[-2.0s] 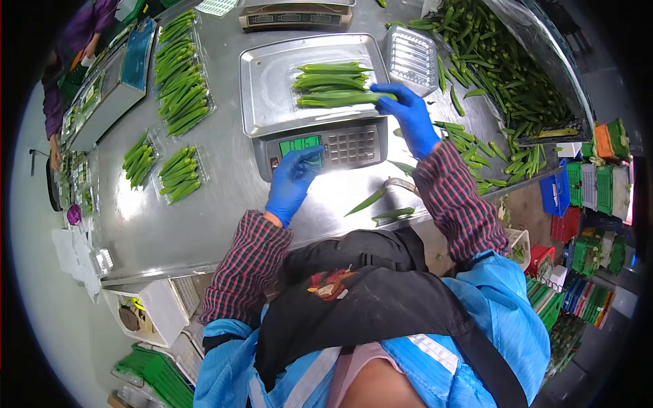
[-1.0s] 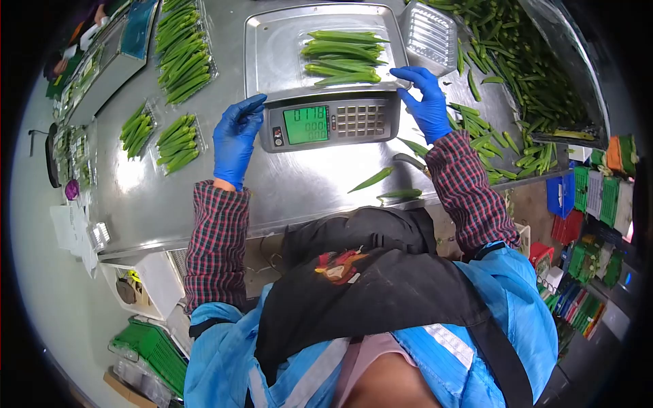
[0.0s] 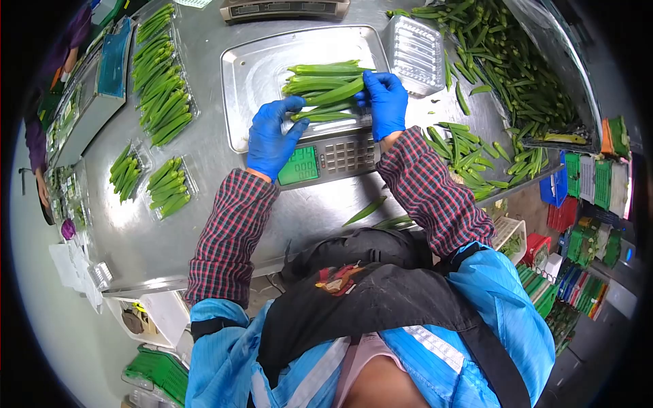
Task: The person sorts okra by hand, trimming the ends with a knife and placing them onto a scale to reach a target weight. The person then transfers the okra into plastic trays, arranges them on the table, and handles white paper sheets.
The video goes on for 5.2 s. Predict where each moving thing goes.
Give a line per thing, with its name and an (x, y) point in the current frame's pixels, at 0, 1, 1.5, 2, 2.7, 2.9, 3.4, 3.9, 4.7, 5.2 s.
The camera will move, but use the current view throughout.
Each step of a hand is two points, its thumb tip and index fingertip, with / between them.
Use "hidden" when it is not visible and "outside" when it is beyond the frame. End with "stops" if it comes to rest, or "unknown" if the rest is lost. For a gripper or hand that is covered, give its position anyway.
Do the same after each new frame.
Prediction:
clear plastic tray of okra: (324, 90) (324, 90) (324, 90) (222, 95) (163, 49) (195, 31) (316, 14) (406, 38) (396, 48) (281, 92)
clear plastic tray of okra: (167, 187) (167, 187) (167, 187) (167, 187) (171, 188) (175, 188) (170, 171) (289, 86) (295, 86) (295, 86)
green okra pod: (336, 94) (330, 106) hidden hidden hidden hidden hidden hidden hidden hidden
left hand: (301, 119)/(303, 107) (241, 144)/(236, 130) (288, 112)/(273, 91) (174, 136)/(163, 114) (156, 205)/(147, 199) (157, 203)/(154, 200) (144, 186)/(145, 175) (237, 88)/(232, 77) (196, 137)/(192, 121) (173, 163)/(181, 136)
right hand: (366, 73)/(365, 81) (422, 104)/(423, 93) (387, 85)/(387, 74) (281, 67)/(275, 58) (186, 29)/(186, 28) (224, 20)/(225, 18) (370, 27)/(363, 22) (461, 68)/(455, 57) (456, 74)/(447, 61) (351, 86)/(344, 72)

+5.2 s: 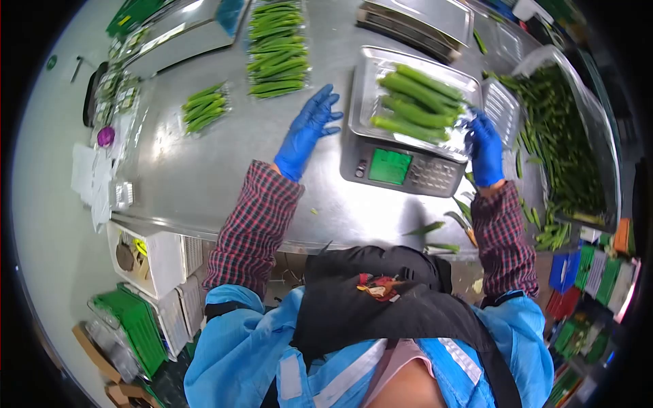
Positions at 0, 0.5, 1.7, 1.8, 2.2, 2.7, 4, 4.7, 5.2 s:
clear plastic tray of okra: (419, 102) (267, 143) stops
clear plastic tray of okra: (417, 102) (417, 102) (417, 103) (418, 103) (425, 100) (514, 139) (528, 185) (462, 98) (229, 71)
clear plastic tray of okra: (204, 108) (204, 108) (212, 111) (211, 113) (231, 97) (409, 107) (413, 111) (376, 94) (219, 111)
left hand: (323, 106)/(327, 91) (234, 145)/(232, 135) (184, 123)/(185, 122) (182, 125)/(183, 123) (195, 105)/(196, 101) (371, 84)/(371, 86) (381, 94)/(372, 92) (321, 81)/(317, 86) (186, 113)/(189, 117)
right hand: (471, 121)/(466, 109) (306, 133)/(308, 120) (453, 107)/(454, 106) (451, 107)/(452, 107) (462, 109)/(458, 106) (542, 158)/(539, 151) (552, 202)/(550, 195) (500, 104)/(495, 98) (256, 45)/(255, 45)

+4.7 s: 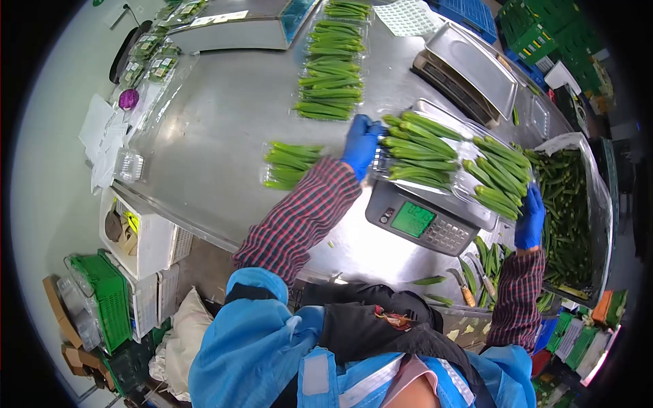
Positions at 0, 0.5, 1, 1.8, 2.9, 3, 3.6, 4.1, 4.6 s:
clear plastic tray of okra: (497, 175) (289, 81) (256, 94) stops
clear plastic tray of okra: (420, 149) (252, 112) hidden hidden hidden hidden hidden hidden hidden
clear plastic tray of okra: (331, 87) (331, 87) (331, 87) (338, 95) (455, 166) stops
left hand: (378, 124)/(372, 127) (224, 107)/(225, 112) (224, 96)/(224, 94) (300, 106)/(292, 91) (383, 155)/(390, 138) (377, 160)/(383, 145) (362, 157)/(368, 146) (289, 108)/(285, 97) (293, 108)/(289, 105)
right hand: (528, 189)/(524, 181) (322, 64)/(320, 63) (275, 84)/(285, 80) (367, 81)/(365, 84) (509, 189)/(507, 182) (517, 197)/(515, 190) (519, 208)/(516, 201) (523, 182)/(520, 178) (491, 176)/(487, 174)

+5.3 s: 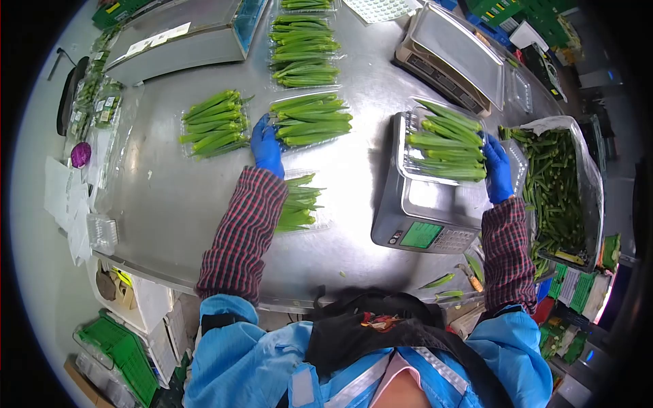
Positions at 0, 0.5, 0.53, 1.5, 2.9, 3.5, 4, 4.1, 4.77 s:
clear plastic tray of okra: (298, 202) (298, 202) (298, 202) (298, 202) (298, 202) (298, 202) (298, 202) (298, 202) (304, 88)
clear plastic tray of okra: (446, 143) (325, 107) (317, 111) (302, 135) stops
clear plastic tray of okra: (310, 119) (223, 175) (223, 176) (450, 177) (457, 176) (301, 109) (299, 114) stops
left hand: (269, 127)/(268, 115) (186, 193)/(185, 177) (183, 196)/(182, 180) (429, 180)/(414, 147) (442, 185)/(431, 160) (268, 121)/(260, 106) (247, 197)/(233, 179) (253, 210)/(237, 192) (272, 88)/(257, 75)
right hand: (485, 142)/(478, 133) (365, 88)/(361, 84) (356, 91)/(352, 88) (487, 170)/(486, 160) (484, 185)/(483, 175) (347, 104)/(348, 93) (352, 156)/(355, 149) (343, 197)/(343, 189) (354, 106)/(352, 94)

